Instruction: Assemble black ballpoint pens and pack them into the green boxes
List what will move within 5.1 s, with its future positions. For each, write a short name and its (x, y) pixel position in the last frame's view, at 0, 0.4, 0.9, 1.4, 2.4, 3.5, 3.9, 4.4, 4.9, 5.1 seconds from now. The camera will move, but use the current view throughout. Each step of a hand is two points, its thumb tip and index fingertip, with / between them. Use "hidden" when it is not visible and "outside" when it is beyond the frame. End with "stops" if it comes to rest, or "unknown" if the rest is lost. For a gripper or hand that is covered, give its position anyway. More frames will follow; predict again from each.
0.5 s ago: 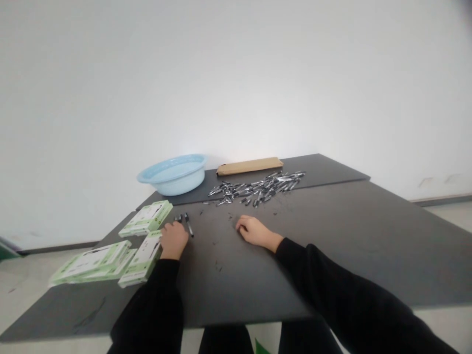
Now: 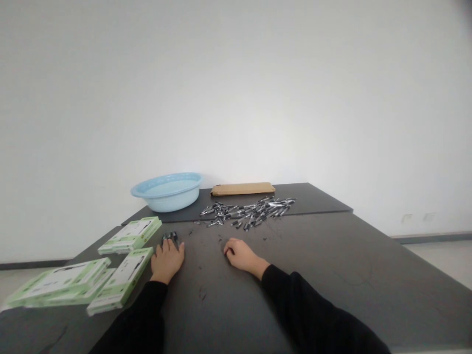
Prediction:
clear pen barrel with black grip: hidden hidden hidden hidden (204, 210) (208, 208) (210, 207) (221, 234) stops
clear pen cap with black clip: hidden hidden hidden (206, 210) hidden (241, 282) stops
left hand: (181, 244)/(170, 240) (182, 247)/(176, 240) (187, 252)/(182, 241) (187, 255)/(184, 243) (188, 252)/(183, 240) (208, 213)/(204, 213) (203, 211)/(202, 209) (219, 241)/(219, 248) (216, 239)/(221, 238) (218, 240)/(222, 240)
right hand: (230, 251)/(224, 256) (232, 249)/(226, 254) (217, 209)/(211, 211) (210, 213)/(209, 217) (241, 290)/(230, 284) (254, 287)/(241, 281) (255, 286)/(242, 281) (253, 270)/(244, 271) (255, 216)/(251, 218) (246, 211)/(242, 214)

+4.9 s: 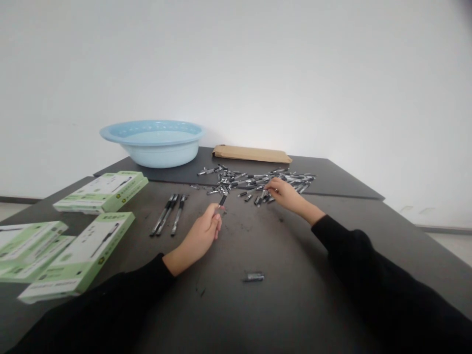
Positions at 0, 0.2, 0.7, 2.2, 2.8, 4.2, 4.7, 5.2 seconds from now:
clear pen barrel with black grip: (220, 206) (222, 209) (222, 210) (223, 211) (229, 221) (231, 224) (223, 218) (166, 183)
thin ink refill: hidden hidden hidden (236, 182) (267, 165) (251, 179) (228, 187) (167, 178)
left hand: (220, 214)/(225, 212) (222, 216)/(226, 215) (220, 219)/(226, 218) (221, 220)/(227, 219) (231, 229)/(233, 233) (234, 233)/(234, 239) (227, 224)/(228, 230) (175, 185)/(181, 189)
right hand: (271, 190)/(264, 192) (257, 182)/(251, 184) (244, 186)/(242, 187) (241, 182)/(238, 184) (269, 153)/(271, 159) (255, 165)/(257, 173) (236, 184)/(228, 182) (238, 192)/(228, 191)

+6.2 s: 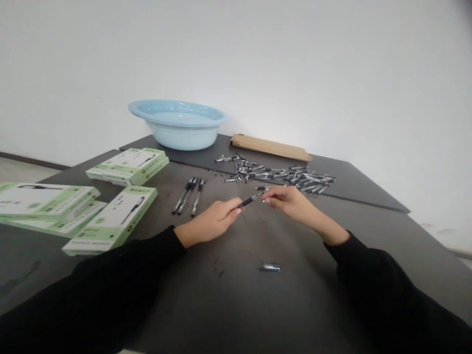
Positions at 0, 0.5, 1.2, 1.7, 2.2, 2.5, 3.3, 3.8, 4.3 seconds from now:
clear pen barrel with black grip: (241, 205) (245, 210) (247, 206) (246, 210) (246, 211) (247, 211) (247, 208) (239, 203) (246, 215)
clear pen cap with black clip: (271, 266) (271, 266) (271, 266) (271, 266) (271, 266) (271, 266) (271, 266) (266, 258) (284, 220)
small silver pen tip: (263, 198) (270, 198) (265, 201) (265, 201) (265, 202) (265, 202) (266, 200) (259, 194) (267, 211)
left hand: (242, 209)/(242, 216) (247, 216)/(247, 222) (248, 206)/(250, 210) (247, 199)/(249, 206) (249, 203)/(247, 214) (248, 200)/(252, 211) (252, 210)/(251, 216) (246, 204)/(245, 209) (251, 217)/(250, 221)
right hand: (265, 200)/(261, 203) (271, 199)/(269, 199) (267, 199)/(265, 202) (267, 200)/(266, 203) (267, 200)/(266, 205) (267, 201)/(267, 205) (268, 198)/(269, 197) (272, 267)/(265, 260) (287, 227)/(280, 222)

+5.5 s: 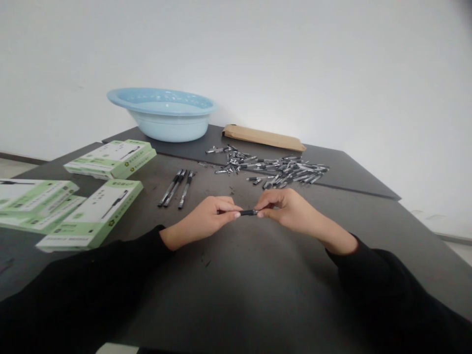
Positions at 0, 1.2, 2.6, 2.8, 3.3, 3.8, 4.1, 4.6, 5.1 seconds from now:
clear pen barrel with black grip: (237, 212) hidden (161, 189) stops
clear pen cap with black clip: (251, 211) hidden hidden hidden (169, 177) stops
clear pen barrel with black grip: hidden hidden hidden hidden (216, 172) (208, 182) (215, 180) (214, 178) (228, 206)
thin ink refill: hidden hidden hidden hidden hidden hidden hidden (255, 167) (256, 193)
clear pen cap with black clip: hidden hidden (262, 184) (254, 199) stops
right hand: (258, 212)/(254, 215) (249, 226)/(244, 228) (264, 178)/(261, 180) (265, 183)/(263, 185) (267, 174)/(264, 176) (257, 168)/(251, 168) (264, 169)/(260, 167) (258, 170)/(256, 171) (259, 206)/(248, 200)

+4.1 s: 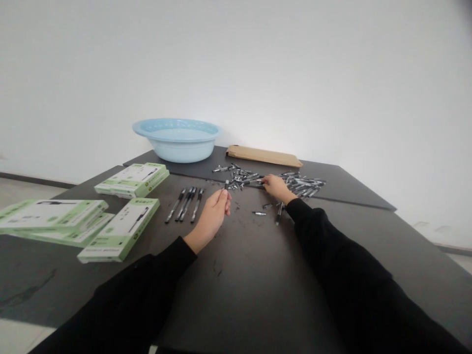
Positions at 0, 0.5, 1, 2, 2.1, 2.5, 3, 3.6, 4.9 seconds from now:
clear pen barrel with black grip: (225, 196) (224, 194) (237, 218) (256, 223) (257, 224) (257, 227) (201, 194) (204, 200) (240, 215)
thin ink refill: hidden (258, 183) (261, 206) (289, 204) (287, 207) (278, 213) (202, 184) (207, 189) (244, 211)
small silver pen tip: hidden hidden hidden hidden hidden hidden hidden (225, 190) (255, 222)
left hand: (228, 190)/(231, 200) (231, 191)/(229, 202) (255, 213)/(249, 223) (262, 221)/(270, 231) (262, 222)/(269, 232) (262, 223)/(264, 236) (206, 177)/(212, 184) (210, 183)/(215, 190) (255, 220)/(252, 226)
right hand: (266, 184)/(262, 183) (261, 186)/(259, 187) (264, 218)/(254, 213) (305, 192)/(295, 201) (303, 194)/(293, 202) (275, 213)/(268, 215) (250, 189)/(243, 188) (230, 191)/(227, 192) (256, 227)/(255, 223)

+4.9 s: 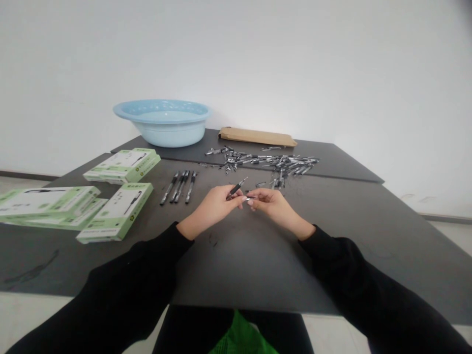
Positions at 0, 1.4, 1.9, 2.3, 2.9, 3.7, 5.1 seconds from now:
clear pen barrel with black grip: (231, 194) (231, 197) (240, 207) (241, 209) (241, 208) (242, 212) (242, 213)
thin ink refill: (235, 190) (235, 192) (244, 203) hidden hidden hidden hidden
small silver pen tip: (246, 199) (261, 187) (260, 190) (256, 198) (254, 200) (255, 206) (255, 207)
clear pen cap with black clip: (249, 199) (245, 205) (249, 217) (248, 218) (248, 219) (248, 225) (247, 225)
left hand: (245, 197)/(243, 203) (245, 197)/(247, 204) (250, 208)/(253, 215) (252, 211)/(252, 221) (252, 211)/(251, 222) (255, 216)/(251, 227) (254, 216)/(250, 227)
right hand: (247, 203)/(246, 200) (260, 190)/(261, 188) (261, 192)/(261, 191) (257, 199)/(255, 199) (254, 200)/(254, 199) (255, 205)/(259, 212) (257, 206)/(258, 210)

